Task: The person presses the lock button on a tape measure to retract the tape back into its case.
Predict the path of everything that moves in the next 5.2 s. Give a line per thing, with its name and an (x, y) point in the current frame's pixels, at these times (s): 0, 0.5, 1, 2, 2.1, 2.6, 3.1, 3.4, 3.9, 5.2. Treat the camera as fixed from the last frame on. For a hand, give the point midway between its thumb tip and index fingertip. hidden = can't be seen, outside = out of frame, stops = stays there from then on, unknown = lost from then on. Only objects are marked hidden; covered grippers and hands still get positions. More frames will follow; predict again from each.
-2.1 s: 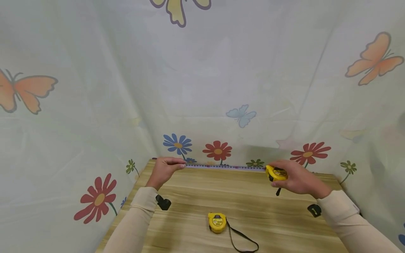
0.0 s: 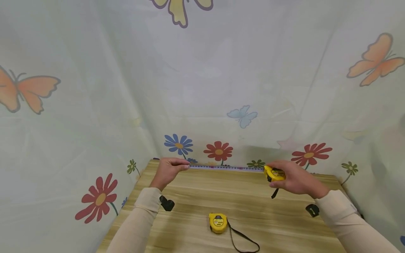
left hand: (186, 163) (188, 163) (189, 164) (192, 164) (192, 164) (192, 164) (193, 164) (193, 164) stops

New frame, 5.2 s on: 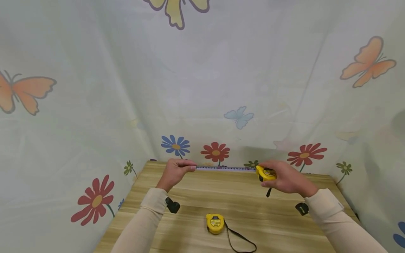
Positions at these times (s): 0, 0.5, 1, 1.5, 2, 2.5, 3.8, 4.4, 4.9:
left hand: (193, 165) (194, 166) (195, 166) (196, 166) (197, 167) (198, 168) (200, 168) (202, 168) (204, 169)

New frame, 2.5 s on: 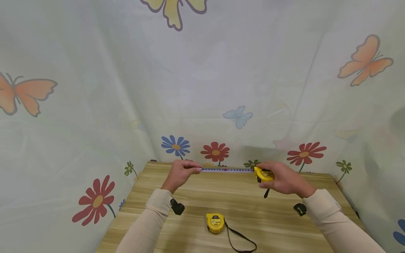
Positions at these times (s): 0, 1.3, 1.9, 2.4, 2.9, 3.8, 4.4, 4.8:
left hand: (198, 167) (200, 167) (201, 168) (203, 168) (205, 168) (207, 169) stops

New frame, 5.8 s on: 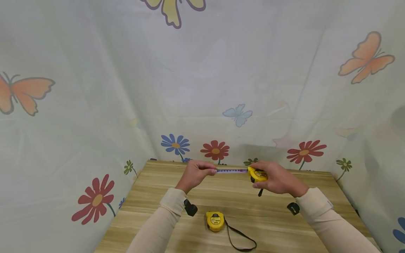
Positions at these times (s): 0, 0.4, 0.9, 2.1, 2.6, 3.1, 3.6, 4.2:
left hand: (213, 169) (214, 169) (216, 170) (219, 171) (220, 171) stops

